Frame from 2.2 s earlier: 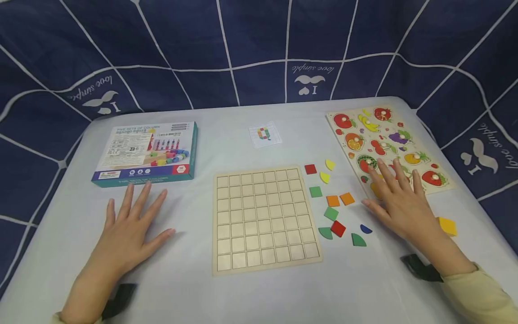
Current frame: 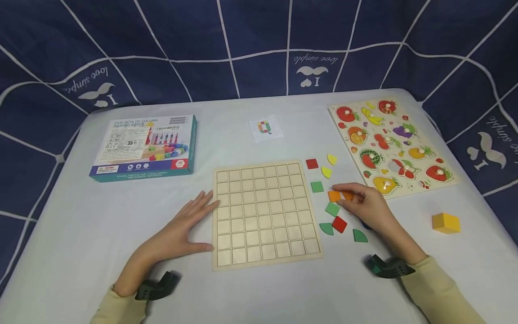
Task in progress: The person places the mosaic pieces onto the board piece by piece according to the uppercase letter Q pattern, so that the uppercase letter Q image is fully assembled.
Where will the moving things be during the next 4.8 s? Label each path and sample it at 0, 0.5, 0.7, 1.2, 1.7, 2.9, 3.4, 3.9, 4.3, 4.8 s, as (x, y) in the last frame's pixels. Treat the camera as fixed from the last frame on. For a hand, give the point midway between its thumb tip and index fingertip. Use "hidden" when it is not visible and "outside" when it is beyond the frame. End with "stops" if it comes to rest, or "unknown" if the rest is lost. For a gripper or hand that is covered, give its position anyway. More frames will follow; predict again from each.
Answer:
orange square tile: (334, 196) (334, 195) (334, 193) (305, 172) (253, 185) (249, 196) stops
right hand: (335, 197) (335, 196) (335, 194) (304, 174) (250, 188) (243, 198) (244, 197) (319, 174) (346, 186) (342, 192)

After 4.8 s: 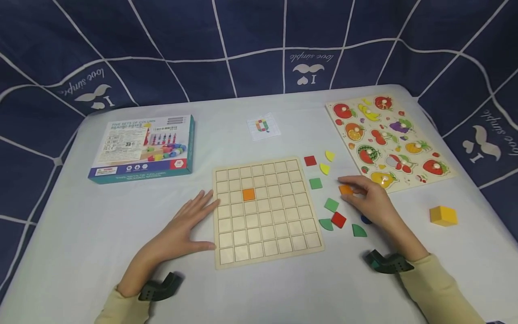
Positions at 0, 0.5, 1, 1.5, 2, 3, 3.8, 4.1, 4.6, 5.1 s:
orange square tile: (346, 190) (343, 189) (341, 189) (325, 180) (266, 187) (251, 205) stops
right hand: (340, 189) (340, 190) (339, 190) (321, 183) (260, 189) (243, 209) (242, 209) (251, 194) (322, 170) (329, 197)

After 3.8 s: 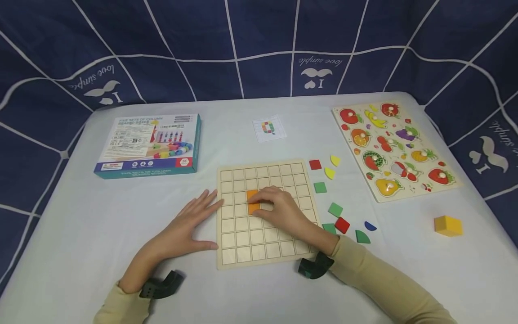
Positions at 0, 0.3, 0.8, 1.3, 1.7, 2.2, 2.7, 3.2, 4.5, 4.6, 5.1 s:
green square tile: (335, 210) (335, 210) (335, 210) (335, 210) (335, 209) (335, 206) (335, 203) (327, 190) (280, 206) stops
right hand: (246, 210) (256, 195) (327, 174) (333, 201) (329, 207) (330, 205) (330, 204) (322, 191) (271, 208) (271, 208) (301, 185)

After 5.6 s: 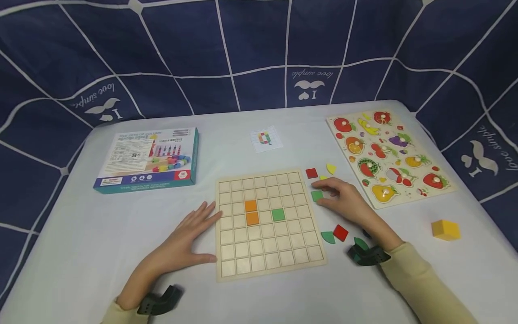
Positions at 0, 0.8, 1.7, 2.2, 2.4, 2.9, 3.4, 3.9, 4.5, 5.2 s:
green square tile: (317, 195) (315, 195) (278, 197) (275, 202) stops
green quarter-circle tile: (328, 237) (328, 237) (328, 237) (328, 237) (328, 237) (328, 237) (328, 237) (328, 237) (327, 233) (322, 213)
right hand: (314, 195) (312, 196) (272, 198) (269, 202) (268, 203) (272, 198) (330, 199) (324, 235) (323, 236) (321, 217)

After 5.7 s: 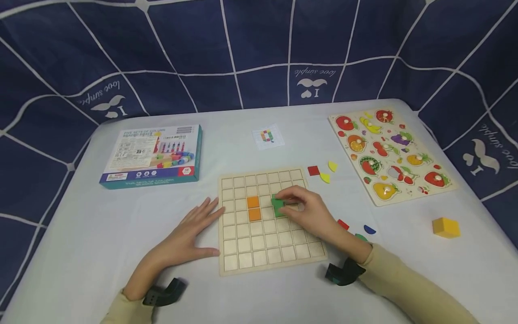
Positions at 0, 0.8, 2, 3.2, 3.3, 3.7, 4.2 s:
green quarter-circle tile: (278, 204) (257, 226) stops
right hand: (275, 207) (251, 232) (253, 229) (336, 228) (336, 230) stops

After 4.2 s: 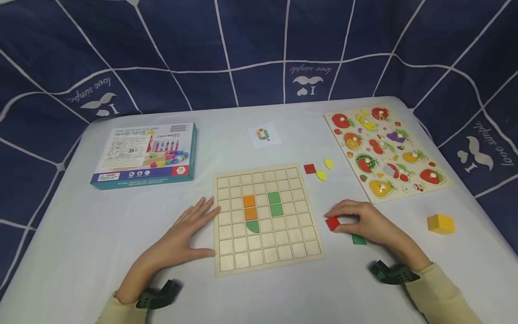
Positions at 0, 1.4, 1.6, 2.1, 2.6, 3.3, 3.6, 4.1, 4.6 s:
red square tile: (333, 223) (270, 208) (269, 210) (268, 218) (266, 223) stops
right hand: (329, 227) (265, 212) (263, 214) (261, 222) (259, 229) (263, 221) (307, 193) (352, 221) (351, 243)

